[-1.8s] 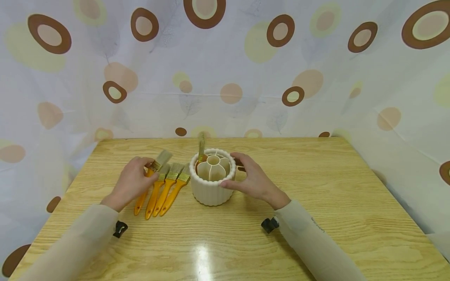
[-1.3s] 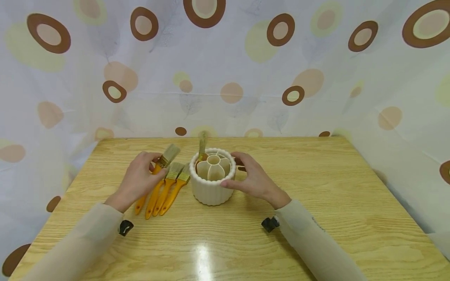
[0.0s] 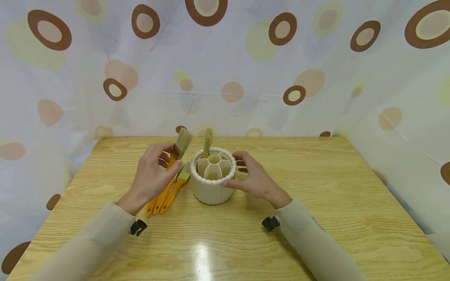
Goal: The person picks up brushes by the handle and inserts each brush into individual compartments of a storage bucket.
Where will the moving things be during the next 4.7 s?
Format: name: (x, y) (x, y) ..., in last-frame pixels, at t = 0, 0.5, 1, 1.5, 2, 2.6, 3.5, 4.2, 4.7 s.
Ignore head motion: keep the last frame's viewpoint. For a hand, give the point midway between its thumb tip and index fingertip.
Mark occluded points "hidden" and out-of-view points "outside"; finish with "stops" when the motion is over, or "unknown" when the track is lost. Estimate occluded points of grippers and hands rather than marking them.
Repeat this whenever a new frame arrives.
paintbrush with orange handle: (174, 158) (180, 150) (185, 145) (191, 141) (194, 136) (199, 136) (200, 142) (200, 149) (201, 154)
left hand: (186, 153) (192, 145) (197, 140) (201, 135) (204, 130) (209, 130) (209, 135) (208, 143) (210, 149)

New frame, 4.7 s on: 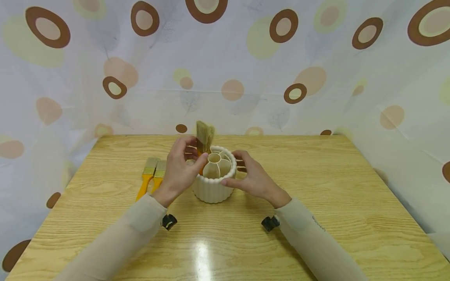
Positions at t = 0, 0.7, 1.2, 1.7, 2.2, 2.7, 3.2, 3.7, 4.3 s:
left hand: (210, 147) (210, 151) (210, 155) (210, 158) (209, 159) (203, 159) (197, 159) (190, 160) (181, 160)

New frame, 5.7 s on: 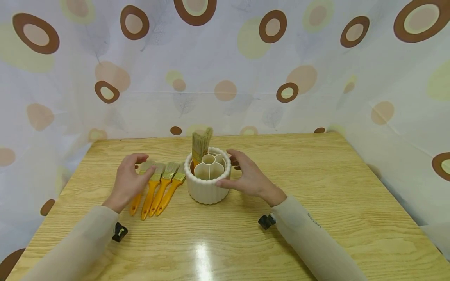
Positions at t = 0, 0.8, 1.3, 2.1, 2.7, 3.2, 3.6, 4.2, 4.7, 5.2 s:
left hand: (161, 161) (155, 165) (155, 168) (155, 173) (155, 174) (155, 176) (155, 176) (152, 175) stops

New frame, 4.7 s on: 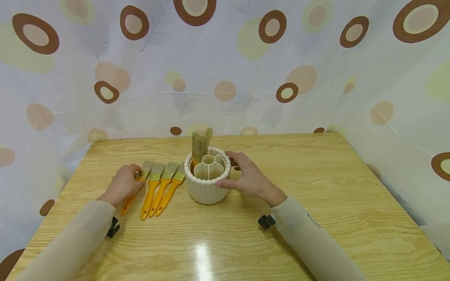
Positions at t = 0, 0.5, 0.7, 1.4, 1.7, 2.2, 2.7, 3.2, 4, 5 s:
paintbrush with orange handle: (136, 187) (133, 187) (132, 186) (131, 187) (130, 186) (130, 186) (131, 185) (131, 182) (137, 179) (151, 174)
left hand: (152, 174) (149, 175) (148, 174) (149, 175) (148, 176) (147, 176) (147, 176) (148, 173) (153, 171) (166, 167)

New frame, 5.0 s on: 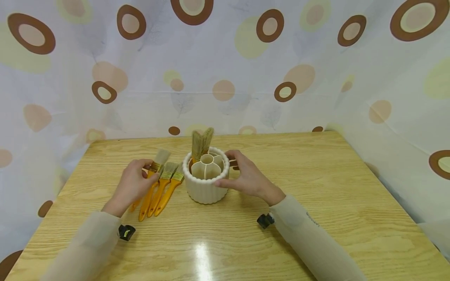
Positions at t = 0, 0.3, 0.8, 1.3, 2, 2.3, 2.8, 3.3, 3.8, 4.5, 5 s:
paintbrush with orange handle: (150, 174) (153, 174) (159, 170) (162, 167) (163, 166) (164, 166) (166, 165) (167, 164) (167, 163) (167, 160) (168, 155)
left hand: (165, 167) (167, 167) (173, 163) (174, 160) (176, 159) (177, 158) (178, 158) (179, 157) (179, 156) (178, 153) (178, 148)

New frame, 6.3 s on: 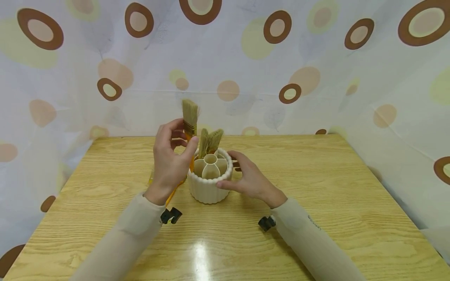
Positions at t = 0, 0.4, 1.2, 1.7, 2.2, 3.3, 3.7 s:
paintbrush with orange handle: (191, 137) (195, 138) (198, 151) (198, 155) (199, 159) (198, 163) (198, 164)
left hand: (198, 130) (202, 132) (206, 144) (206, 150) (208, 154) (206, 160) (203, 161)

